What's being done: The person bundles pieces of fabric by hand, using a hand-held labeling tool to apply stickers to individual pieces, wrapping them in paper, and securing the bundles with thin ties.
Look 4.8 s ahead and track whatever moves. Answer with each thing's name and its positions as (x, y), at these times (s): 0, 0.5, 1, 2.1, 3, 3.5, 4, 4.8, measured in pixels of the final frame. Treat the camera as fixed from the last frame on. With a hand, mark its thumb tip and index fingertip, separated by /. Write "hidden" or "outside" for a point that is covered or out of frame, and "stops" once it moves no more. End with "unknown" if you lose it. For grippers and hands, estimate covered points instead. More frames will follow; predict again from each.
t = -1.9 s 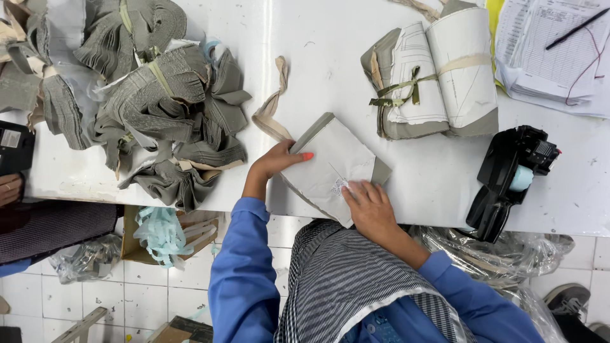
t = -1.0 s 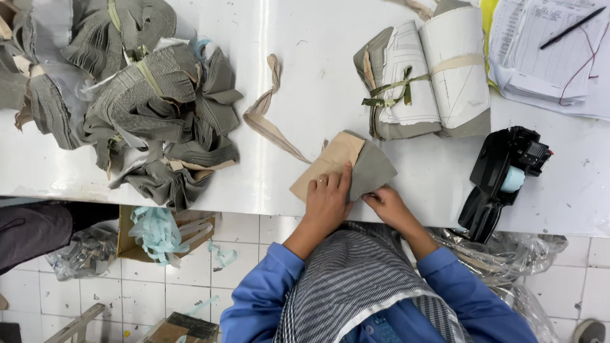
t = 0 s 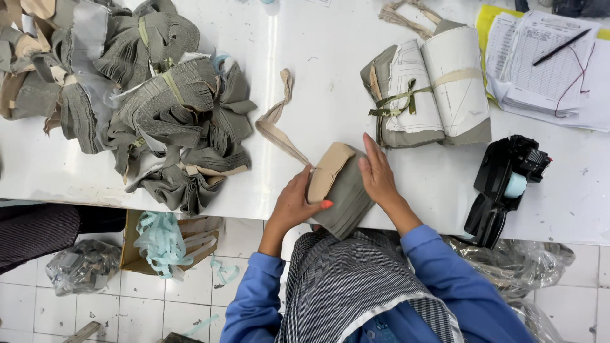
stack of grey-green fabric pieces with paper cover: (341, 189) (322, 173) (317, 169) stops
black hand-held labeling gun: (504, 184) (504, 184) (472, 216) (407, 240) stops
left hand: (336, 209)/(311, 170) (372, 214)/(377, 175) (365, 202)/(369, 162) (401, 259)/(393, 256) (397, 260)/(394, 260) (398, 262)/(394, 258) (397, 261)/(394, 259) (395, 268)/(390, 259)
right hand: (365, 164)/(366, 141) (485, 205)/(513, 187) (443, 246)/(462, 237) (390, 268)/(399, 254) (391, 266)/(401, 255) (390, 268)/(398, 259) (391, 267)/(401, 256) (393, 262)/(413, 247)

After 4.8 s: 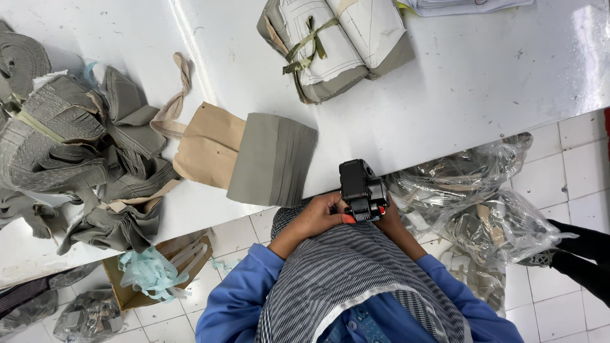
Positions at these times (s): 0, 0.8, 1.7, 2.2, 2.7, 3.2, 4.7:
stack of grey-green fabric pieces with paper cover: (248, 155) (248, 155) (246, 171) (249, 166) (244, 164) (243, 164) (248, 163)
black hand-held labeling gun: (361, 191) (363, 180) (320, 172) (341, 184) (288, 177) stops
left hand: (355, 226)/(349, 218) (350, 206)/(342, 194) (270, 213)/(251, 201) (255, 206)/(252, 206) (264, 220)/(245, 204) (263, 224)/(247, 203) (190, 188)/(186, 192)
right hand: (362, 213)/(376, 191) (361, 219)/(375, 189) (344, 223)/(348, 204) (367, 238)/(376, 228) (312, 229)/(315, 195) stops

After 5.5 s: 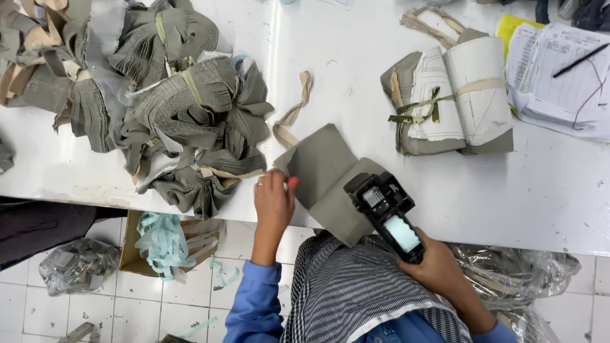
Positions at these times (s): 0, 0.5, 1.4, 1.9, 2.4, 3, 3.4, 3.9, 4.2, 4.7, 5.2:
black hand-held labeling gun: (385, 212) (377, 213) (384, 223) (401, 220) (399, 213) (378, 220) (378, 222) (389, 228) (378, 223) (389, 228) (400, 225)
left hand: (295, 186)/(286, 186) (344, 224)/(328, 213) (348, 230)/(335, 217) (337, 210)/(324, 213) (309, 189)/(298, 193) (348, 241)/(333, 218) (346, 242)/(334, 217) (344, 223)/(333, 221) (347, 241)/(333, 220) (343, 222)/(332, 222) (329, 205)/(319, 206)
right hand: (396, 266)/(403, 237) (391, 266)/(397, 240) (402, 274)/(402, 246) (410, 272)/(414, 251) (404, 267)/(412, 247) (393, 273)/(398, 244) (393, 274)/(398, 247) (403, 278)/(405, 250) (392, 274)/(400, 245) (403, 278)/(406, 246) (404, 276)/(411, 259)

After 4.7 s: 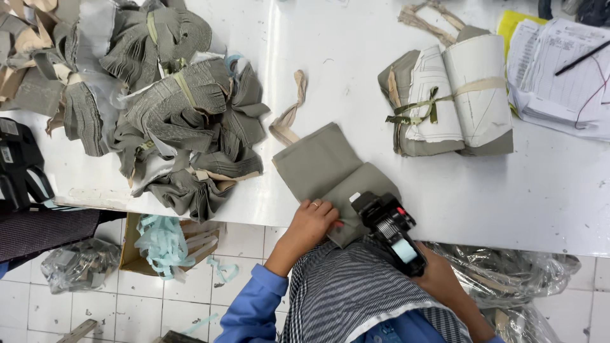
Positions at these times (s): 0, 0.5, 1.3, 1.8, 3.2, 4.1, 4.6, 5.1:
black hand-held labeling gun: (390, 230) (401, 226) (403, 229) (399, 227) (381, 229) (392, 235) (405, 229) (404, 227)
left hand: (343, 224)/(332, 224) (329, 207)/(319, 207) (338, 213)/(326, 212) (308, 191)/(297, 192) (343, 241)/(337, 222) (348, 229)/(338, 225) (339, 212)/(328, 212) (319, 197)/(307, 197)
right hand: (402, 280)/(407, 248) (404, 278)/(412, 261) (404, 280)/(415, 253) (405, 276)/(412, 256) (397, 278)/(399, 250) (397, 277)/(404, 253) (407, 276)/(414, 255) (409, 275)/(417, 254)

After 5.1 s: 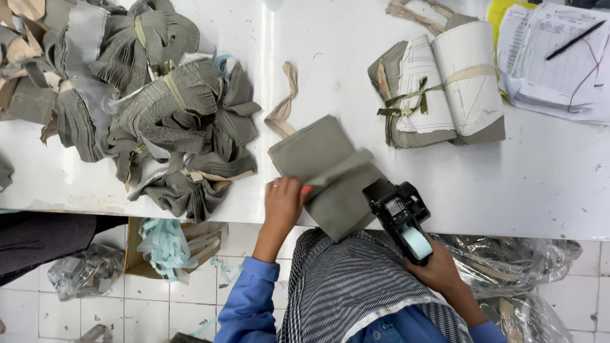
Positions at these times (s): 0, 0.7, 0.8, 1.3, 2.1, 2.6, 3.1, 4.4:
black hand-held labeling gun: (399, 218) (385, 228) (400, 226) (399, 223) (401, 222) (391, 224) (381, 224) (378, 222)
left hand: (311, 193)/(299, 193) (342, 230)/(333, 224) (331, 211)/(320, 211) (305, 189)/(293, 190) (319, 199)/(309, 198) (305, 194)/(293, 190) (336, 224)/(320, 219) (337, 236)/(331, 218)
right hand: (405, 266)/(414, 244) (397, 272)/(400, 245) (403, 269)/(410, 249) (406, 269)/(413, 242) (407, 269)/(415, 245) (396, 268)/(404, 244) (390, 265)/(394, 241) (391, 264)/(394, 244)

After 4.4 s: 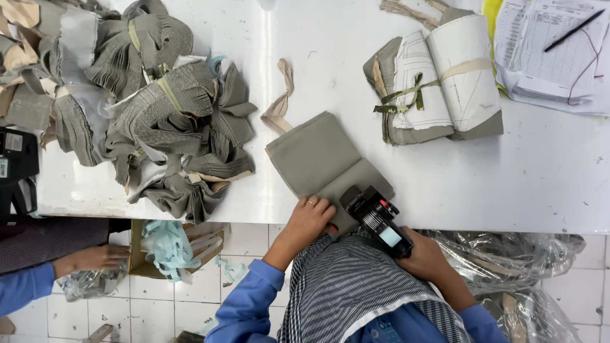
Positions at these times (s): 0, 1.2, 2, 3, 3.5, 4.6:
black hand-held labeling gun: (377, 219) (378, 220) (377, 222) (405, 226) (526, 165) (526, 165)
left hand: (336, 234)/(330, 217) (339, 239)/(330, 218) (338, 229)/(324, 219) (328, 208)/(320, 194) (307, 150)/(281, 126) (285, 157)/(318, 149)
right hand: (391, 261)/(394, 241) (393, 264)/(398, 237) (390, 263)/(395, 243) (427, 278)/(423, 246) (476, 191)/(520, 173) (352, 195)/(341, 184)

